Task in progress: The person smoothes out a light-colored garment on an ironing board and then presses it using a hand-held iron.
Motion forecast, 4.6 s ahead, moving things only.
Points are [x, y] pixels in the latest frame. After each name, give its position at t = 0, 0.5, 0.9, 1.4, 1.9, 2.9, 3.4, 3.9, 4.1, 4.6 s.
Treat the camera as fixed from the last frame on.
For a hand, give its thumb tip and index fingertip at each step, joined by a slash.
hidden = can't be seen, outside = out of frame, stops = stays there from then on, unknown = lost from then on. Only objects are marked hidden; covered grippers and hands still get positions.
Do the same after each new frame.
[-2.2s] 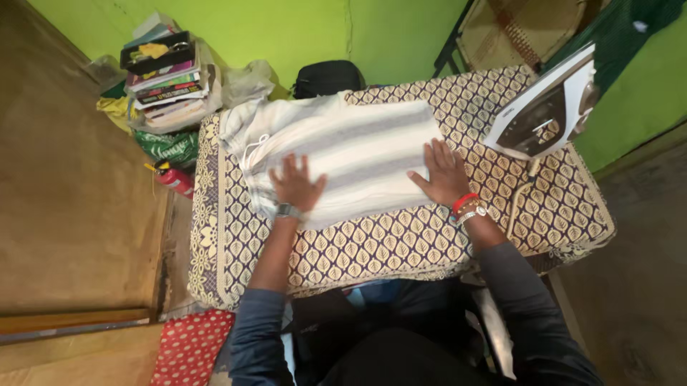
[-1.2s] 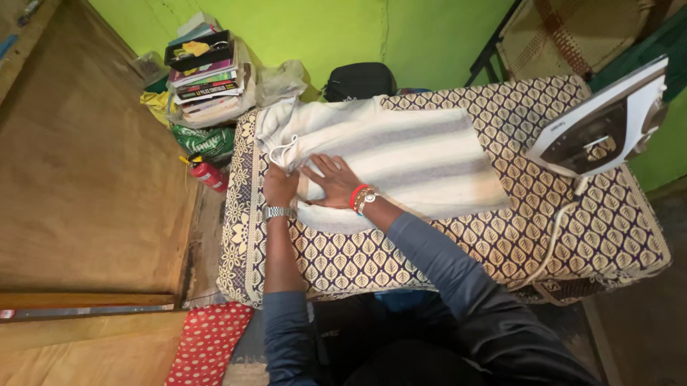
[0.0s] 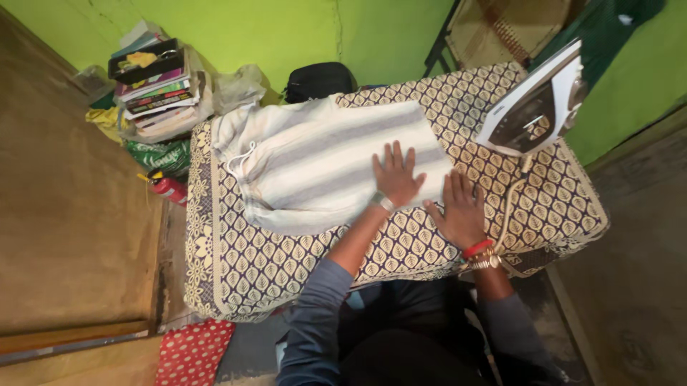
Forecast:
white and grey steam iron: [535, 107] [535, 107] [535, 104] [448, 180] [410, 172] [397, 153] [382, 137] [397, 129] [410, 151] [420, 148]
left hand: [423, 173]/[410, 147] [420, 185]/[415, 181] [392, 170]/[377, 148] [370, 168]/[371, 150] [367, 167]/[363, 144] [362, 170]/[351, 135] [360, 167]/[349, 134] [368, 164]/[361, 144] [371, 165]/[358, 143] [379, 129]/[372, 111]
right hand: [427, 202]/[451, 174] [524, 171]/[544, 164] [533, 134]/[540, 128] [467, 174]/[459, 174] [409, 168]/[407, 139] [403, 121]/[393, 114] [382, 122]/[382, 99] [399, 111]/[399, 92] [414, 140]/[413, 117] [424, 139]/[425, 120]

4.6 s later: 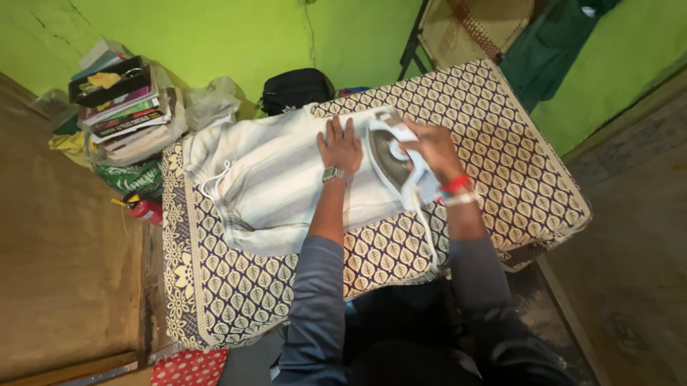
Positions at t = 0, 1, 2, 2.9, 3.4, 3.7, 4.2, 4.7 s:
white and grey steam iron: [398, 157] [397, 136] [401, 152] [362, 153] [351, 147] [357, 160] [362, 166] [376, 160]
left hand: [357, 137]/[349, 119] [362, 139]/[352, 121] [342, 142]/[340, 119] [319, 146]/[312, 116] [319, 148]/[315, 117] [318, 149]/[312, 119] [314, 146]/[308, 118] [315, 145]/[317, 131]
right hand: [402, 146]/[402, 126] [396, 118]/[399, 97] [410, 135]/[408, 113] [361, 139]/[357, 117] [349, 133]/[347, 111] [359, 147]/[355, 125] [361, 155]/[360, 130] [375, 148]/[374, 123]

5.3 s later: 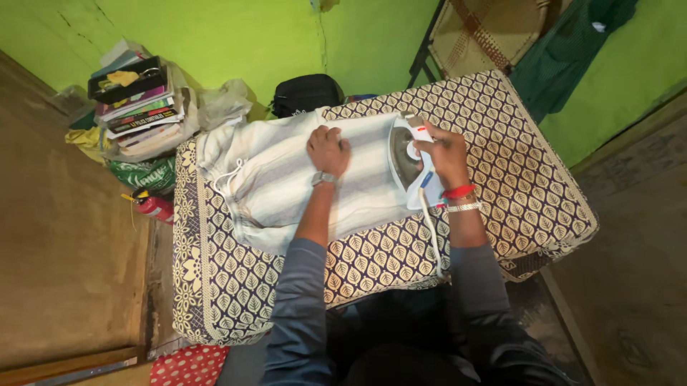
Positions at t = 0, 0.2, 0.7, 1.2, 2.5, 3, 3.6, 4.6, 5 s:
white and grey steam iron: [413, 160] [414, 140] [419, 145] [429, 176] [447, 205] [430, 195] [393, 183] [352, 154] [353, 143]
left hand: [344, 141]/[339, 132] [378, 144]/[373, 128] [389, 155]/[376, 133] [408, 202]/[375, 169] [388, 244]/[376, 215] [380, 234]/[374, 229] [326, 157]/[327, 139] [317, 155]/[311, 126] [317, 157]/[308, 127]
right hand: [416, 144]/[421, 123] [414, 119]/[419, 102] [423, 129]/[423, 110] [436, 162]/[437, 140] [468, 201]/[453, 176] [447, 189]/[430, 163] [406, 179]/[390, 151] [353, 145]/[347, 120] [353, 133]/[352, 108]

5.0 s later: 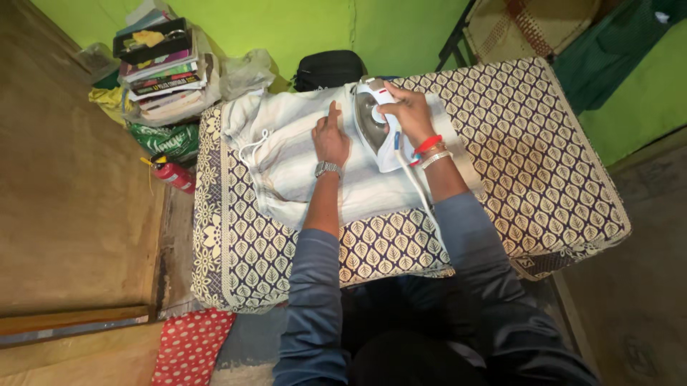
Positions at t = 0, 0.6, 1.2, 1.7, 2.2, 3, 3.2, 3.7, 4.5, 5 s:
white and grey steam iron: [379, 122] [368, 133] [382, 136] [372, 136] [376, 132] [383, 145] [378, 126] [382, 130] [429, 147] [440, 149]
left hand: [339, 135]/[333, 103] [335, 134]/[329, 102] [333, 135]/[328, 104] [332, 135]/[327, 102] [330, 135]/[326, 105] [334, 133]/[334, 110] [337, 131]/[342, 121] [352, 134]/[351, 119] [386, 125]/[375, 104] [397, 128]/[384, 104]
right hand: [381, 111]/[382, 85] [370, 121]/[369, 94] [387, 126]/[388, 98] [373, 125]/[373, 99] [376, 117]/[380, 88] [382, 133]/[383, 108] [377, 111]/[381, 84] [380, 116]/[386, 91] [431, 136]/[435, 112] [443, 133]/[447, 109]

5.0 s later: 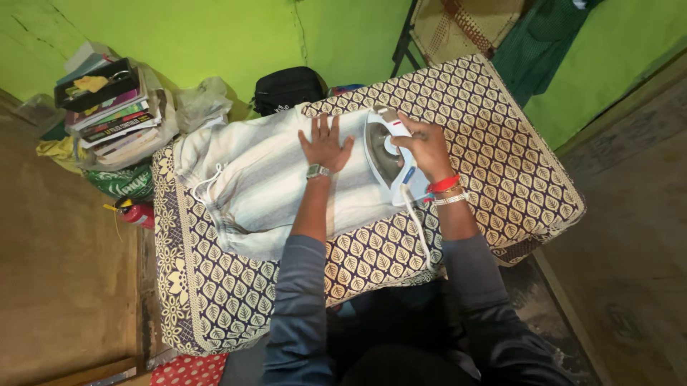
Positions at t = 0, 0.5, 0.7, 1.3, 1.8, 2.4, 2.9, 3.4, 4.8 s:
white and grey steam iron: [392, 154] [404, 153] [403, 133] [412, 138] [418, 150] [426, 186] [435, 195] [427, 184] [355, 198]
left hand: [352, 138]/[336, 116] [354, 136]/[339, 116] [355, 135]/[339, 116] [370, 146]/[355, 122] [401, 191]/[377, 161] [392, 212]/[391, 214] [359, 190]/[344, 165] [360, 203]/[339, 174] [307, 170]/[302, 150]
right hand: [391, 139]/[393, 115] [404, 138]/[403, 119] [402, 116]/[407, 93] [414, 119]/[419, 95] [420, 136]/[424, 112] [431, 174]/[432, 147] [444, 187]/[441, 161] [445, 167]/[436, 142] [358, 192]/[347, 166]

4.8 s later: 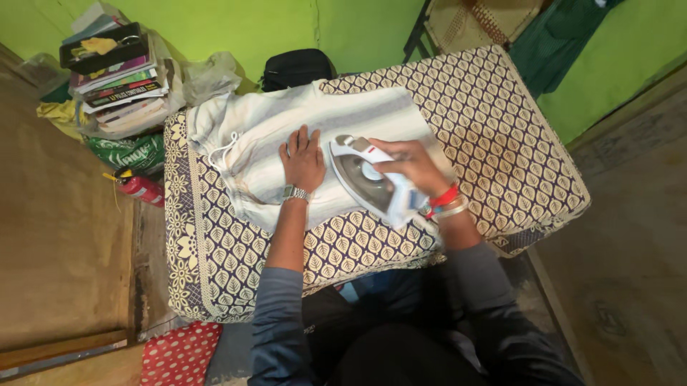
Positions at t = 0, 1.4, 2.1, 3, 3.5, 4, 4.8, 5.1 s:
white and grey steam iron: [371, 179] [361, 192] [370, 184] [419, 182] [425, 168] [430, 176] [448, 181] [432, 160]
left hand: [320, 151]/[316, 131] [301, 142]/[297, 128] [321, 137]/[318, 127] [358, 163]/[345, 141] [389, 184]/[381, 156] [398, 196]/[389, 166] [396, 132]/[394, 113] [383, 104]/[378, 76]
right hand: [376, 172]/[365, 147] [362, 185]/[358, 155] [370, 175]/[370, 146] [425, 171]/[424, 143] [431, 157]/[430, 131] [438, 164]/[440, 139] [459, 174]/[458, 146] [439, 147]/[438, 121]

